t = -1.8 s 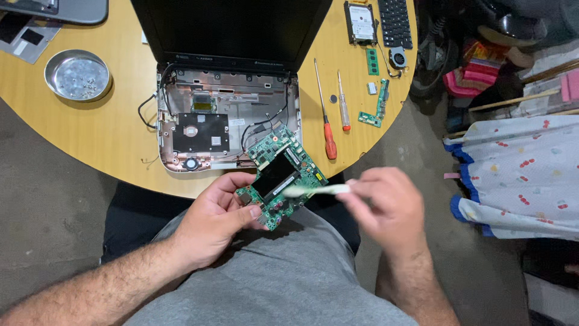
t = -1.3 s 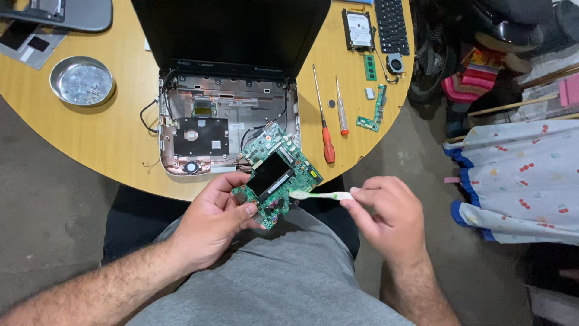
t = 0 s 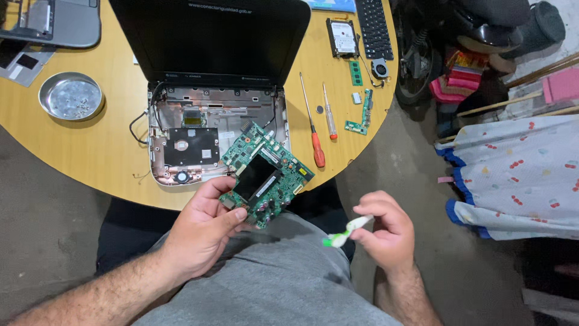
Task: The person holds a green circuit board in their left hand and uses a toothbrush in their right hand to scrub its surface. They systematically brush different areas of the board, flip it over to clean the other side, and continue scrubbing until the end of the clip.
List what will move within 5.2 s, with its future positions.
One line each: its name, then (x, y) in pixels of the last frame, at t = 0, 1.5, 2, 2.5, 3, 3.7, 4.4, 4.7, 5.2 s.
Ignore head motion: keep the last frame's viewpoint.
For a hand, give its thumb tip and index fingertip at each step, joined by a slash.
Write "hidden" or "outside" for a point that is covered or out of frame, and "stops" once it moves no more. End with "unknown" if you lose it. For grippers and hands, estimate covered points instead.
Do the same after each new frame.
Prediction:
green circuit board: (263, 176) (298, 213) (284, 214) (283, 210) (284, 213) (284, 218) (287, 216) (286, 216) (281, 214)
white and green toothbrush: (353, 225) (384, 212) (340, 194) (334, 188) (330, 185) (296, 201) (324, 169) (322, 181) (333, 183)
left hand: (244, 213)/(236, 185) (266, 225)/(268, 230) (251, 213)/(267, 195) (252, 213)/(268, 203) (256, 218)/(273, 211) (254, 219)/(270, 203) (253, 218)/(269, 204) (254, 218)/(270, 203) (250, 214)/(265, 199)
right hand: (353, 235)/(357, 211) (341, 200)/(338, 196) (333, 195)/(328, 176) (333, 190)/(343, 192) (326, 189)/(337, 189) (306, 195)/(320, 193) (327, 173)/(342, 173) (329, 179)/(343, 179) (340, 184)/(354, 182)

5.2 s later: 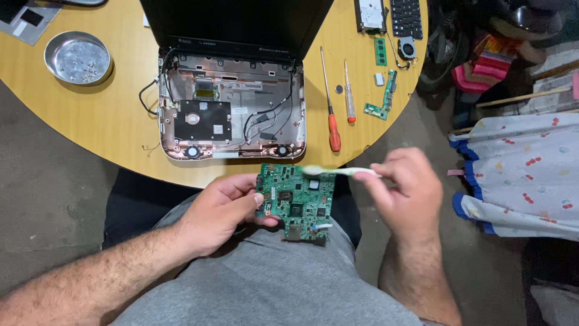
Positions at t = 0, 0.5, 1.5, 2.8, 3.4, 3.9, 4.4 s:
green circuit board: (295, 199) (292, 194) (295, 193) (286, 176) (271, 152) stops
white and green toothbrush: (351, 171) (383, 168) (367, 187) (362, 190) (304, 193) (302, 199) (306, 199)
left hand: (263, 198)/(279, 183) (257, 195)/(271, 179) (264, 204)/(279, 186) (261, 201)/(271, 169) (259, 195)/(250, 151) (261, 199)/(260, 164) (262, 198)/(263, 164)
right hand: (359, 172)/(373, 171) (386, 168)/(400, 169) (375, 182)/(391, 182) (377, 195)/(383, 185) (325, 207)/(318, 194) (324, 208)/(320, 205) (325, 210)/(322, 201)

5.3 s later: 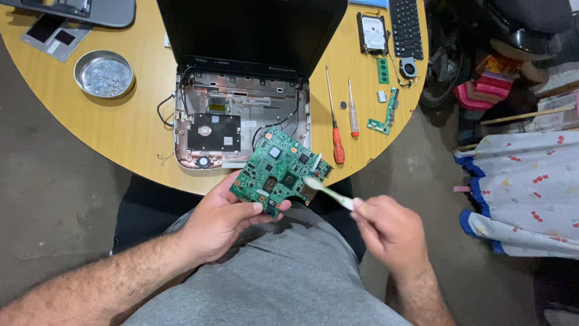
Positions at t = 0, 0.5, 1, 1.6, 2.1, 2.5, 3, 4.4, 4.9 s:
green circuit board: (280, 172) (280, 173) (282, 174) (277, 181) (280, 205) (299, 182) (302, 166) (284, 167) (286, 169)
white and green toothbrush: (344, 200) (355, 187) (370, 185) (393, 205) (337, 184) (363, 164) (365, 166) (327, 196) (331, 195)
left hand: (263, 205)/(271, 170) (263, 206)/(272, 175) (261, 209)/(270, 177) (245, 193)/(266, 177) (234, 180)/(264, 176) (279, 230)/(289, 186) (277, 212)/(289, 184) (263, 204)/(265, 173) (264, 207)/(266, 176)
right hand: (358, 209)/(357, 205) (365, 202)/(365, 199) (378, 204)/(378, 195) (375, 213)/(379, 194) (321, 201)/(320, 166) (332, 179)/(337, 158) (335, 178)/(342, 159) (333, 209)/(333, 204) (335, 208)/(334, 210)

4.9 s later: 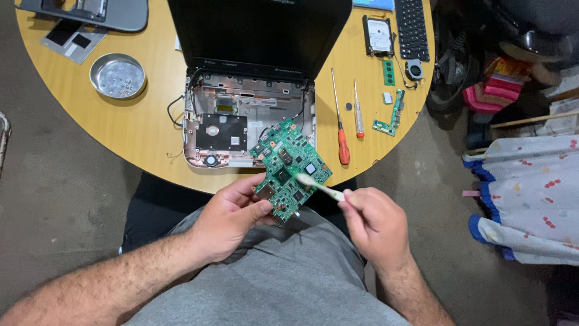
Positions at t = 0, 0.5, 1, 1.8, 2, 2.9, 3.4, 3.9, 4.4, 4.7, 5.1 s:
green circuit board: (290, 168) (290, 167) (290, 169) (293, 167) (287, 163) (272, 160) (282, 169) (285, 169) (285, 171) stops
white and green toothbrush: (335, 194) (328, 201) (310, 202) (305, 203) (320, 204) (332, 205) (333, 203) (343, 197) (352, 191) (351, 189) (347, 184)
left hand: (268, 205)/(271, 175) (268, 203)/(270, 174) (274, 207)/(278, 176) (270, 207)/(273, 177) (267, 205)/(267, 177) (272, 201)/(261, 178) (267, 209)/(261, 188) (266, 211)/(261, 186) (267, 211)/(263, 183) (267, 214)/(264, 185) (269, 215)/(269, 187)
right hand: (338, 207)/(338, 209) (332, 211)/(334, 210) (322, 210)/(323, 209) (315, 211)/(319, 209) (326, 212)/(330, 211) (339, 212)/(340, 211) (346, 207)/(348, 208) (351, 203)/(353, 207) (358, 199)/(358, 207) (355, 198)/(357, 206) (349, 197)/(353, 202)

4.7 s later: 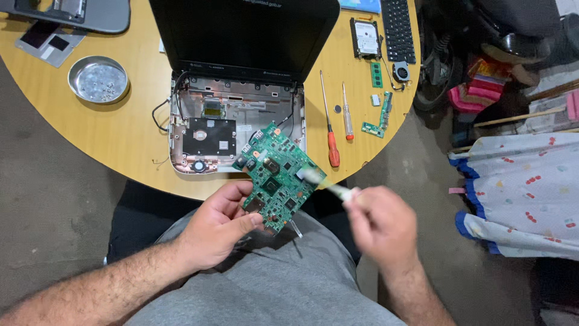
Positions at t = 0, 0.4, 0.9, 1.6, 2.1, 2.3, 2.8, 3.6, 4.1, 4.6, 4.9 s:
green circuit board: (279, 177) (278, 178) (279, 180) (289, 189) (289, 189) (291, 191) (291, 195) (272, 181) (269, 176) (267, 175) (272, 177)
white and green toothbrush: (342, 192) (333, 188) (330, 188) (319, 191) (354, 154) (341, 159) (352, 176) (391, 122) (357, 97) (352, 122) (352, 122)
left hand: (257, 219)/(254, 189) (259, 220)/(259, 191) (259, 221)/(260, 191) (262, 222)/(267, 191) (262, 218)/(270, 188) (264, 219)/(271, 189) (262, 221)/(268, 192) (245, 209)/(250, 181) (243, 204)/(249, 178) stops
right hand: (346, 201)/(348, 209) (340, 200)/(344, 205) (337, 199)/(340, 200) (342, 198)/(341, 196) (363, 172)/(363, 169) (350, 178)/(349, 176) (356, 182)/(355, 179) (382, 152)/(379, 140) (362, 132)/(358, 120) (338, 112)/(340, 105) (339, 112)/(342, 110)

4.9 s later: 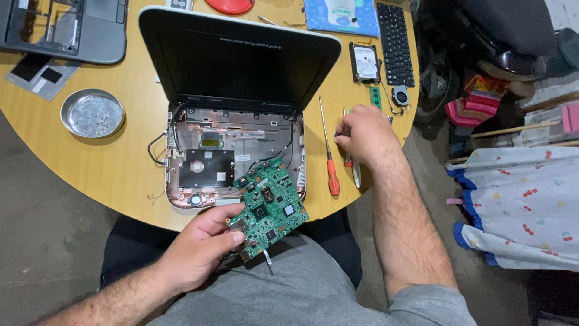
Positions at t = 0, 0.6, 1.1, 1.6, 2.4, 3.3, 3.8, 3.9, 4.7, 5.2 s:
green circuit board: (268, 207) (269, 208) (268, 208) (268, 210) (269, 209) (270, 215) (274, 222) (277, 225) (273, 237) (275, 238)
coin cell battery: hidden hidden hidden hidden hidden (336, 212) (311, 239) (308, 242) (278, 227) (278, 230)
left hand: (241, 237)/(246, 208) (242, 237)/(248, 208) (241, 237)/(247, 207) (242, 237)/(249, 208) (243, 237)/(250, 208) (240, 245)/(252, 215) (243, 254)/(253, 222) (247, 256)/(258, 224) (253, 266)/(269, 233) (252, 267)/(269, 236)
right hand: (335, 138)/(339, 136) (338, 137)/(331, 134) (336, 139)/(333, 131) (339, 136)/(334, 132) (337, 136)/(334, 133) (337, 220)/(334, 218) (317, 241)/(316, 240) (310, 237)/(311, 237) (284, 225)/(284, 220) (283, 231)/(283, 227)

